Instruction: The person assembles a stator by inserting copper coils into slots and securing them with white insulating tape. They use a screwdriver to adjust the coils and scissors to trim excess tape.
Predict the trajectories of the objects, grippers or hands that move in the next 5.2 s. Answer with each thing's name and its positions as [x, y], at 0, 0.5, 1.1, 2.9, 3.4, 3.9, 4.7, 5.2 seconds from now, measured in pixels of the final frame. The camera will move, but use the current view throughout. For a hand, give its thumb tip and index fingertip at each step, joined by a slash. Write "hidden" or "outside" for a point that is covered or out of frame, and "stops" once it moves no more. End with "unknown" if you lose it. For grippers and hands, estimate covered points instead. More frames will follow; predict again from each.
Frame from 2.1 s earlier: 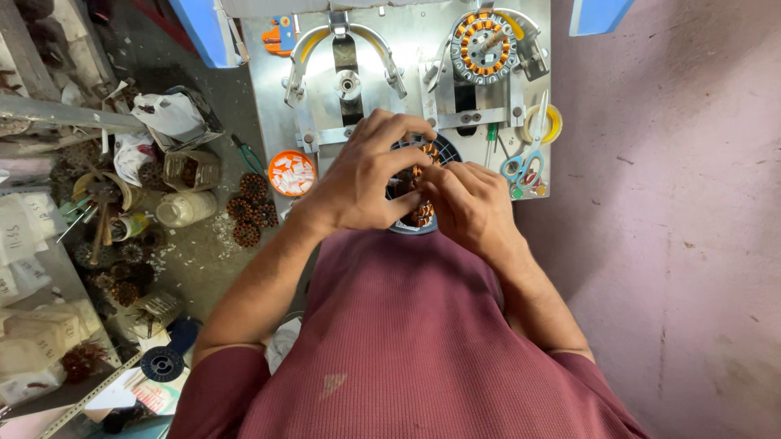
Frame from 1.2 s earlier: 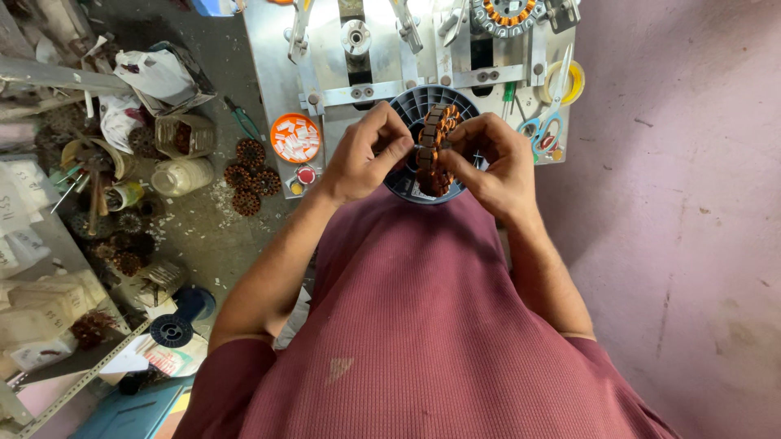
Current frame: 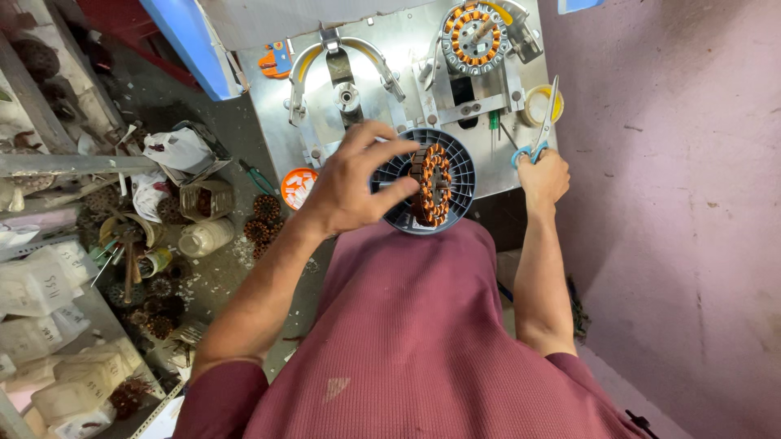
blue-handled scissors: [543, 130] [538, 208] [481, 263] [539, 236] [556, 209] [571, 184] [519, 178] [522, 178]
left hand: [404, 185]/[405, 154] [437, 190]/[437, 189] [457, 167]/[453, 167] unknown
right hand: [523, 156]/[537, 159] [508, 242]/[514, 227] [491, 310]/[481, 295] [540, 270]/[537, 259] unknown

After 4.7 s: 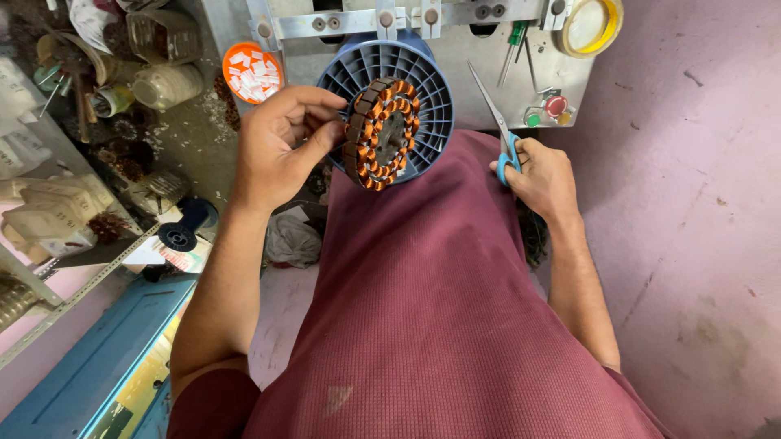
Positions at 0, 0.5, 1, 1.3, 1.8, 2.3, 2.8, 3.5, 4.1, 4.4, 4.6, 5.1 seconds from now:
copper-wound stator with dark core and steel shaft: [382, 134] [373, 133] [383, 138] [384, 140] [395, 133] [394, 128] [389, 126] [371, 162] [366, 162] [364, 165] [361, 167] [353, 170]
blue-handled scissors: [504, 134] [505, 135] [505, 130] [506, 128] [506, 133] [510, 135] [510, 140] [493, 238] [431, 241] [429, 234] [429, 230] [431, 224]
left hand: [337, 127]/[339, 102] [319, 117]/[324, 97] [332, 146]/[337, 100] [360, 151]/[370, 133] [368, 128]/[367, 129] [367, 120]/[367, 113] [367, 112]/[366, 99] [396, 115]/[402, 101] [395, 120]/[402, 111] [403, 126]/[408, 121] stops
right hand: [494, 163]/[512, 156] [494, 168]/[514, 162] [494, 161]/[510, 157] [494, 161]/[510, 159] [495, 164]/[510, 161] [494, 167]/[510, 167] [493, 175]/[511, 172] [480, 289]/[473, 257] [432, 292]/[431, 270] [432, 283]/[431, 263] [433, 280]/[430, 260] [436, 275]/[434, 253]

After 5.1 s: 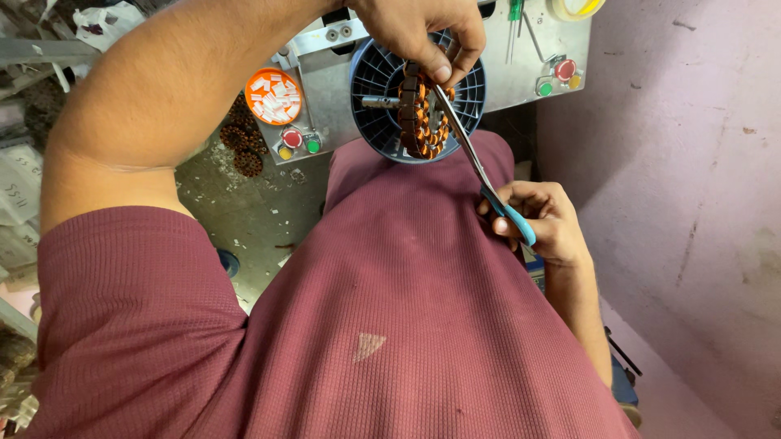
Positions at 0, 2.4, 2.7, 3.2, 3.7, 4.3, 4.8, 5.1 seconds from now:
copper-wound stator with dark core and steel shaft: [422, 109] [444, 68] [403, 102] [379, 115] [399, 109] [362, 116] [346, 116] [351, 116]
blue-handled scissors: [481, 178] [519, 97] [469, 78] hidden hidden hidden hidden hidden
left hand: [448, 85]/[448, 83] outside [361, 97]/[368, 50] [348, 126]/[357, 103] [370, 137]/[372, 124] [345, 142]/[316, 79] [408, 177]/[330, 72] [408, 152]/[342, 62]
right hand: [495, 224]/[488, 207] [520, 126]/[537, 122] [471, 91]/[477, 79] [458, 82]/[475, 62] [405, 158]/[426, 95] [381, 170]/[381, 104] [493, 25]/[499, 6] [496, 31]/[507, 17]

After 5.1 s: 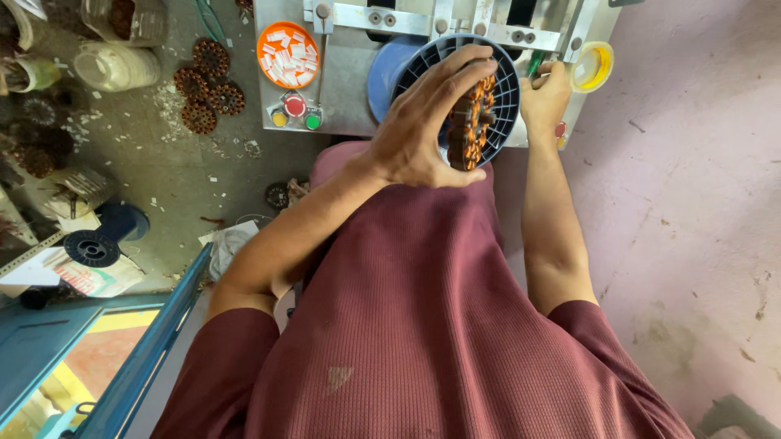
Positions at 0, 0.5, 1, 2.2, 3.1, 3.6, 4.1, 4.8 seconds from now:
copper-wound stator with dark core and steel shaft: [471, 119] [490, 131] [497, 125] [495, 122] [492, 131] [492, 121] stops
green-handled screwdriver: [533, 66] [533, 66] [537, 70] [578, 194] [538, 179] [590, 175] [584, 119] [542, 115]
left hand: [482, 169]/[485, 62] [482, 188]/[525, 67] [488, 184]/[520, 96] [481, 146]/[519, 81] [477, 145]/[507, 118] [481, 132]/[512, 111] [482, 136]/[506, 111] [481, 129]/[509, 104]
right hand: [527, 78]/[541, 70] [531, 75]/[549, 57] [532, 93]/[544, 71] [542, 164]/[663, 229] [513, 151]/[569, 196] [548, 150]/[634, 182] [536, 122]/[638, 108] [515, 115]/[583, 103]

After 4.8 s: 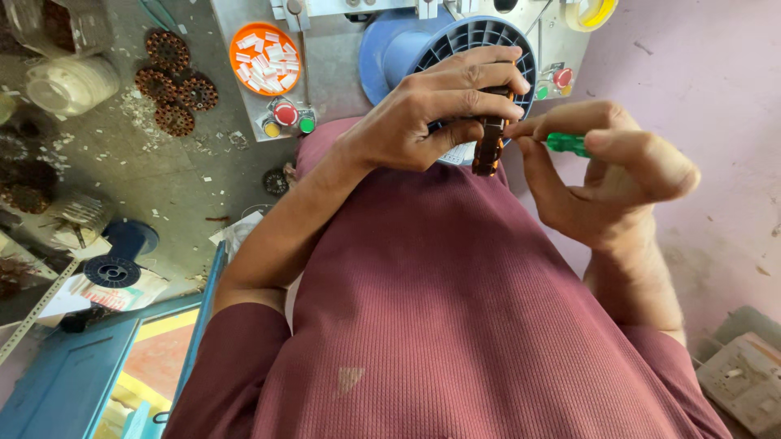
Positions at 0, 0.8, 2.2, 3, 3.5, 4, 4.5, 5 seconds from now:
copper-wound stator with dark core and steel shaft: [492, 129] [498, 106] stops
green-handled screwdriver: [558, 143] [680, 137] [658, 145] [661, 161] [663, 172] [677, 113] [709, 91] [692, 114]
small white insulation piece: hidden hidden [262, 44] [561, 171] [610, 157] [641, 119] [675, 94] [654, 102]
left hand: [485, 138]/[514, 115] [280, 48]/[275, 35] [262, 40]/[257, 22] [544, 174]/[544, 160] [600, 166]/[600, 154] [640, 116]/[653, 109] [680, 96]/[689, 84] [650, 97]/[663, 90]
right hand: [523, 131]/[604, 134] [650, 122]/[765, 124] [633, 132]/[725, 119] [568, 180]/[583, 189] [605, 149]/[628, 139] [631, 114]/[653, 106] [662, 100]/[677, 83] [639, 101]/[671, 86]

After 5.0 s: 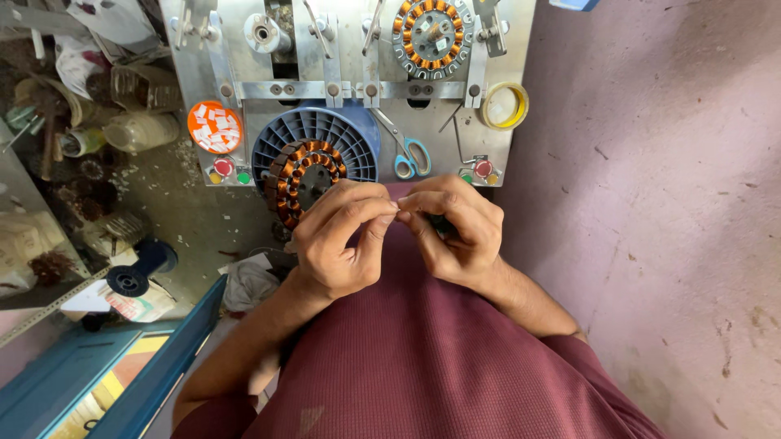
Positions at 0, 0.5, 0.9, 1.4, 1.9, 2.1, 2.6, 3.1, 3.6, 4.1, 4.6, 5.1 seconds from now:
copper-wound stator with dark core and steel shaft: [306, 183] [306, 183] [306, 183] [306, 183] [314, 189] [311, 177] [317, 195] [312, 198] [314, 197] [315, 199] [306, 194] [306, 195]
green-handled screwdriver: [442, 224] [426, 218] [448, 122] [463, 84] [447, 160] [352, 241] [323, 252] [314, 256] [297, 248] [285, 254] [277, 233] [293, 232]
small white insulation piece: [397, 209] [380, 191] [423, 102] [384, 139] [336, 186] [314, 207] [305, 209] [297, 211] [282, 208] [277, 208] [262, 207] [272, 208]
left hand: [391, 204]/[388, 200] [309, 192]/[300, 167] [272, 176]/[259, 155] [272, 190]/[259, 169] [269, 210]/[276, 160] [273, 201]/[285, 162] [290, 206]/[284, 182] [283, 209]/[276, 179] [282, 205]/[280, 186] [283, 204]/[280, 186] [273, 202]/[273, 182] [274, 204]/[272, 181]
right hand: [402, 205]/[408, 197] [383, 197]/[394, 182] [426, 102]/[430, 96] [432, 65]/[457, 53] [406, 139]/[420, 132] [324, 209]/[331, 206] [309, 209]/[309, 216] [307, 218]/[297, 224] [296, 221]/[278, 217] [288, 216]/[272, 218] [269, 205]/[262, 204] [275, 215]/[278, 203]

